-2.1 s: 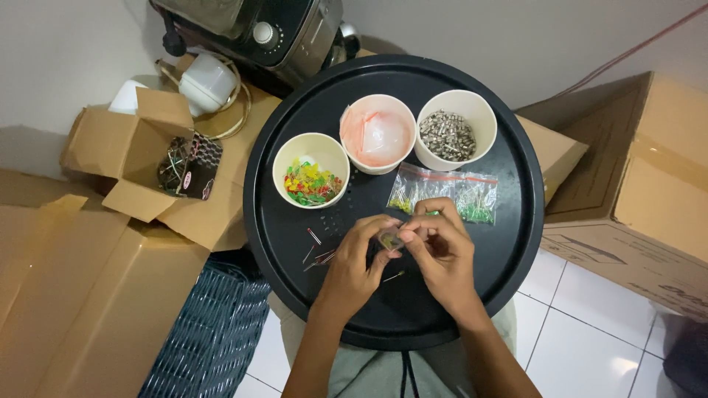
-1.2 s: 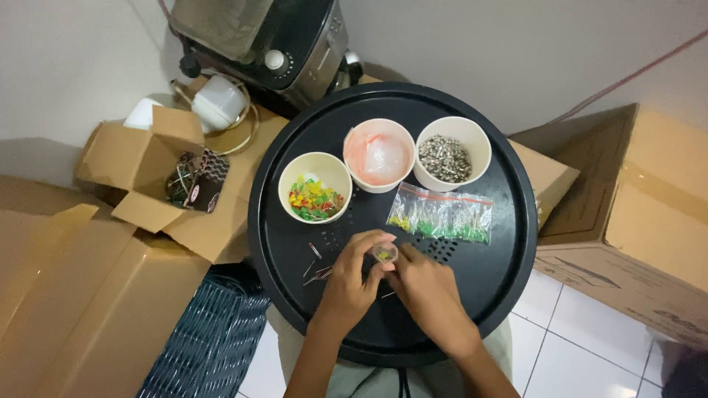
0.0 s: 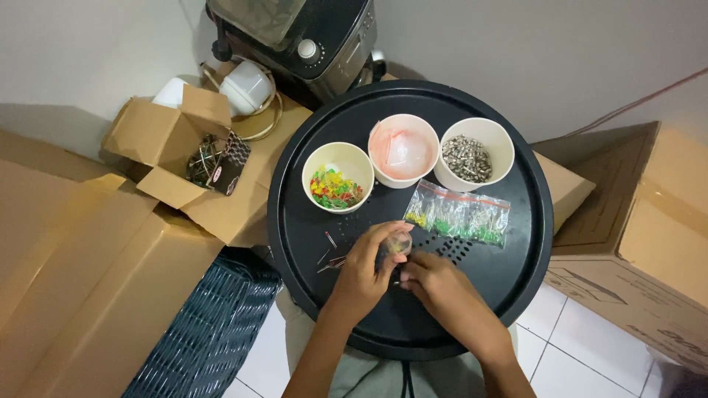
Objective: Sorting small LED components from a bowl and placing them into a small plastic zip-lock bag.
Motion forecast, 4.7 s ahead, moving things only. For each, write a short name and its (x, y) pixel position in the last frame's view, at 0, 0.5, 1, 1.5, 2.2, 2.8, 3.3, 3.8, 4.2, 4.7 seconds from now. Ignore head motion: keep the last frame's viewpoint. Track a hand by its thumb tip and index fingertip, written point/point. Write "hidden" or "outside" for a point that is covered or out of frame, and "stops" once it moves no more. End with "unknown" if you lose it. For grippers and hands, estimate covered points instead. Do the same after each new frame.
small zip-lock bag of yellow LEDs: (398, 242) (404, 241) (405, 237) (417, 222) (417, 237) (422, 243) (421, 244) (415, 254) (419, 256) (414, 261)
single LED with wire legs: (399, 283) (420, 238) hidden hidden hidden hidden hidden hidden hidden hidden
left hand: (397, 249)/(406, 226) (409, 256)/(407, 222) (400, 246)/(406, 218) (419, 225)/(416, 205) (441, 258)/(425, 218) (415, 244)/(417, 231) (407, 243)/(407, 238) (410, 247)/(410, 246) (411, 249)/(412, 251) (413, 247)/(406, 251)
right hand: (401, 281)/(401, 282) (428, 235)/(426, 236) (422, 234)/(418, 220) (431, 214)/(434, 209) (442, 221)/(445, 219) (429, 237)/(431, 230) (434, 243)/(433, 240) (420, 250)/(417, 248) (423, 257)/(438, 259) (419, 243)/(420, 248)

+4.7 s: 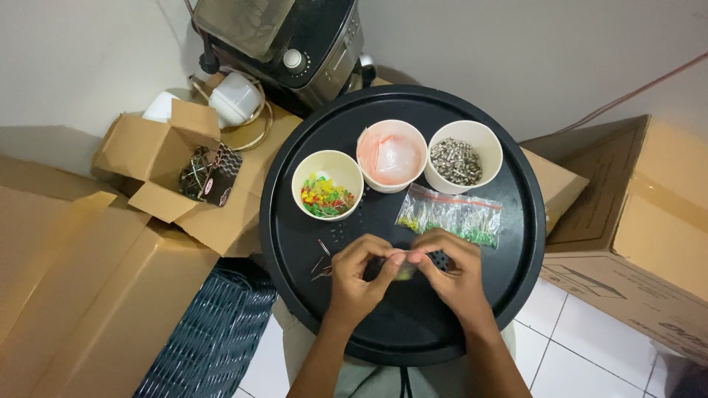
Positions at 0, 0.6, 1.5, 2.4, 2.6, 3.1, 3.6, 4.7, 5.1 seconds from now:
small zip-lock bag of yellow LEDs: (404, 268) (392, 266) (405, 263) (409, 211) (412, 205) (403, 213) (401, 216) (402, 214) (402, 210)
left hand: (402, 253)/(395, 258) (385, 251)/(379, 253) (408, 264)/(408, 245) (403, 200)/(396, 179) (407, 198)/(403, 184) (397, 210)/(397, 185) (398, 223)/(394, 194) (397, 216)/(394, 192) (365, 198)/(368, 187)
right hand: (408, 249)/(409, 254) (405, 259)/(415, 275) (411, 257)/(424, 261) (426, 204)/(427, 204) (423, 199)/(427, 193) (415, 204)/(411, 187) (408, 213)/(406, 190) (408, 217)/(399, 202) (387, 205)/(375, 196)

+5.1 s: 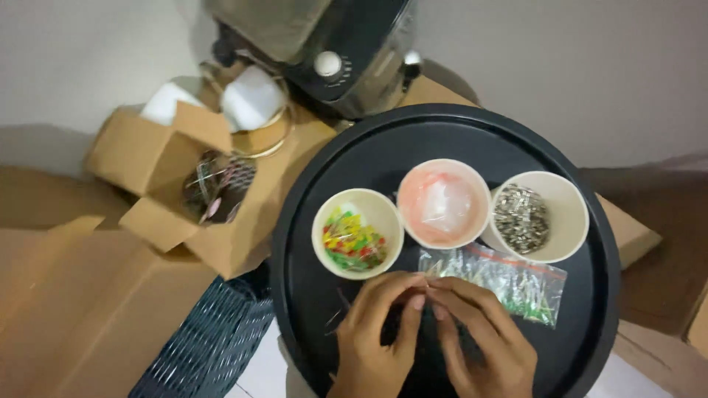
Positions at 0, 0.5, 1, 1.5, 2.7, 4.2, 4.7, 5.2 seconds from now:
paper bowl of colored LEDs: (357, 233) (357, 233) (357, 233) (357, 233) (354, 262) (351, 269) (364, 259) (374, 253)
left hand: (413, 296)/(419, 278) (310, 331)/(322, 308) (318, 307)/(311, 278) (333, 277)/(305, 244) (331, 311)/(327, 272) (335, 308)/(321, 271) (340, 316)/(325, 276) (332, 318)/(317, 280)
right hand: (442, 309)/(426, 293) (339, 337)/(327, 326) (347, 316)/(338, 302) (359, 307)/(355, 301) (376, 296)/(384, 241) (365, 311)/(386, 239) (374, 303)/(406, 240) (377, 301)/(422, 236)

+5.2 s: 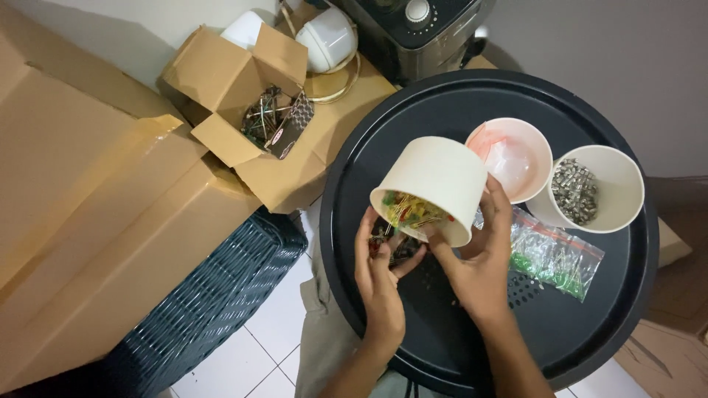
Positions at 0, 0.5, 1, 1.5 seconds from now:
paper bowl of colored LEDs: (430, 192) (431, 195) (417, 188) (399, 202)
right hand: (431, 232)/(487, 177) (441, 223)/(467, 172) (424, 214)/(435, 172) (408, 238)/(444, 179)

